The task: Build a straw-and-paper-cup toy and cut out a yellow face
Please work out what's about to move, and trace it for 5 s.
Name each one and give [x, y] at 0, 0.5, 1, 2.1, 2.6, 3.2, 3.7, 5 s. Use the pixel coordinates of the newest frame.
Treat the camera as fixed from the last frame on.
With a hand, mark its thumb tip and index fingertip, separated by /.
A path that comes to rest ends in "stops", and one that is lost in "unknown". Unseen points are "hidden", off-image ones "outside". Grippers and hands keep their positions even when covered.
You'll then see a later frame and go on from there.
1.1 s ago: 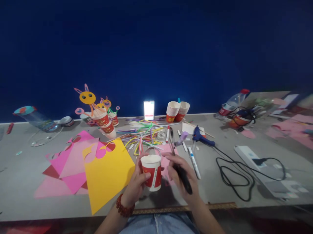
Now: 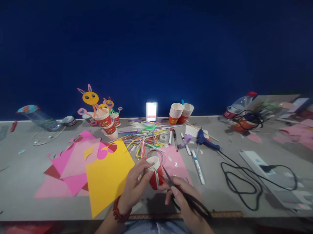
red and white paper cup: [155, 173] [155, 173] [155, 173] [148, 163] [146, 160] [152, 153] [151, 151] [197, 188]
black-handled scissors: [182, 193] [182, 194] [183, 193] [178, 187] [175, 184] [174, 187] [172, 185] [219, 181]
left hand: [152, 172]/[155, 170] [153, 174]/[154, 171] [152, 173]/[155, 170] [150, 168]/[153, 170] [149, 168]/[154, 169] [150, 170]/[153, 173] [149, 168]/[149, 170] [193, 199]/[187, 169]
right hand: [172, 185]/[161, 187] [173, 185]/[162, 185] [175, 185]/[162, 182] [170, 177]/[161, 177] [169, 174]/[159, 175] [166, 179]/[157, 179] [162, 177]/[155, 179] [214, 171]/[208, 168]

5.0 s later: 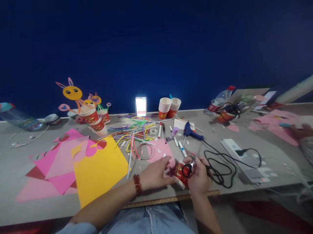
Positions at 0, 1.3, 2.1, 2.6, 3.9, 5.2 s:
red and white paper cup: [180, 174] [144, 161] [148, 157] [147, 153] [146, 148] [130, 160]
black-handled scissors: [198, 166] [164, 161] [169, 167] [162, 175] [163, 179] [163, 183]
left hand: [177, 184]/[173, 159] [138, 162]/[139, 149] [140, 162]/[142, 164] [140, 159]/[144, 157] [141, 160]/[138, 150] [135, 163]/[133, 154]
right hand: [195, 158]/[190, 155] [158, 155]/[153, 155] [162, 159]/[154, 158] [153, 169]/[146, 170] [153, 170]/[143, 171] [154, 177]/[145, 178]

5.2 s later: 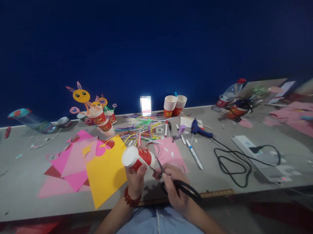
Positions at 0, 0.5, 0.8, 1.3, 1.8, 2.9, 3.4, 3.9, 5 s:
red and white paper cup: [139, 159] [139, 164] [138, 167] [138, 174] [135, 157] hidden [134, 159] hidden [141, 164]
black-handled scissors: [173, 181] [169, 173] [168, 173] [164, 168] [168, 169] [167, 168] [172, 174] [171, 173] [173, 175]
right hand: [163, 175]/[155, 176] [164, 163]/[156, 164] [163, 163]/[155, 165] [162, 156]/[156, 161] [163, 160]/[157, 163] [162, 158]/[158, 165] [164, 167]/[156, 168] [161, 169]/[154, 171] [160, 172]/[157, 181]

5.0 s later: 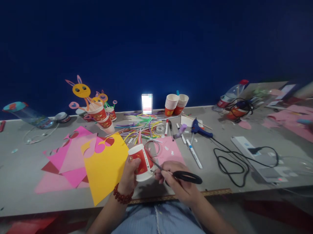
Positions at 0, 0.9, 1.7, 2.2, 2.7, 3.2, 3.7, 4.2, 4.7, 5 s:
red and white paper cup: [142, 162] [144, 163] [142, 162] [143, 157] [152, 162] [155, 168] [152, 165] [155, 170] [151, 167] [151, 164]
black-handled scissors: [175, 174] [171, 168] [178, 167] [182, 164] [176, 170] [175, 164] [176, 161] [174, 176] [190, 167] [187, 158]
left hand: [141, 158]/[146, 152] [145, 159]/[149, 154] [141, 158]/[147, 151] [138, 148]/[146, 148] [140, 154]/[141, 145] [162, 190]/[157, 155] [158, 182]/[149, 152] [161, 186]/[155, 157] [153, 174]/[150, 152] [151, 169]/[150, 151]
right hand: [162, 171]/[159, 180] [164, 164]/[160, 174] [171, 162]/[166, 171] [175, 158]/[167, 162] [166, 159]/[162, 158] [163, 159]/[161, 162] [164, 157]/[162, 153] [160, 161]/[156, 161] [166, 153]/[168, 157] [175, 149]/[173, 149]

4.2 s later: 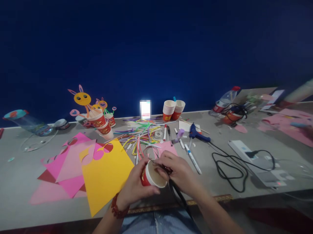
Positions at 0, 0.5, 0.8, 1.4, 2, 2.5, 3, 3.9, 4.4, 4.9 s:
red and white paper cup: [154, 175] [150, 172] [150, 169] [151, 167] [153, 172] [152, 164] [149, 164] [144, 159] [142, 159] [142, 157]
black-handled scissors: [172, 182] [188, 172] [185, 163] [180, 182] [182, 182] [181, 190] [179, 188] [173, 180] [173, 186] [174, 185]
left hand: [160, 193]/[154, 163] [152, 180]/[149, 158] [150, 175]/[148, 156] [154, 172]/[148, 153] [149, 167]/[151, 170] [152, 166]/[152, 171] [151, 168]/[153, 170] [147, 167]/[153, 167] [146, 166]/[150, 168] [146, 165]/[149, 167]
right hand: [158, 166]/[154, 167] [164, 159]/[166, 163] [173, 154]/[171, 154] [161, 167]/[157, 167] [162, 167]/[156, 167] [160, 172]/[158, 172] [160, 173]/[158, 176] [159, 168]/[161, 173] [154, 173]/[154, 181] [154, 171]/[156, 179]

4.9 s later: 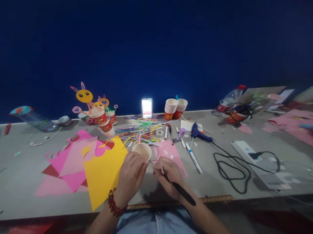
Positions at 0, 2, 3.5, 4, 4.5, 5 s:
red and white paper cup: [142, 155] [152, 148] [139, 168] [145, 170] [144, 177] [145, 178]
black-handled scissors: [174, 184] [172, 178] [171, 178] [177, 191] [179, 188] [180, 188]
left hand: [146, 163]/[149, 165] [151, 163]/[150, 164] [150, 169]/[139, 158] [141, 165]/[146, 152] [150, 175]/[156, 165] [151, 174]/[155, 164]
right hand: [154, 169]/[156, 177] [156, 162]/[159, 165] [156, 166]/[161, 168] [160, 173]/[157, 172] [158, 175]/[157, 174] [160, 173]/[160, 175]

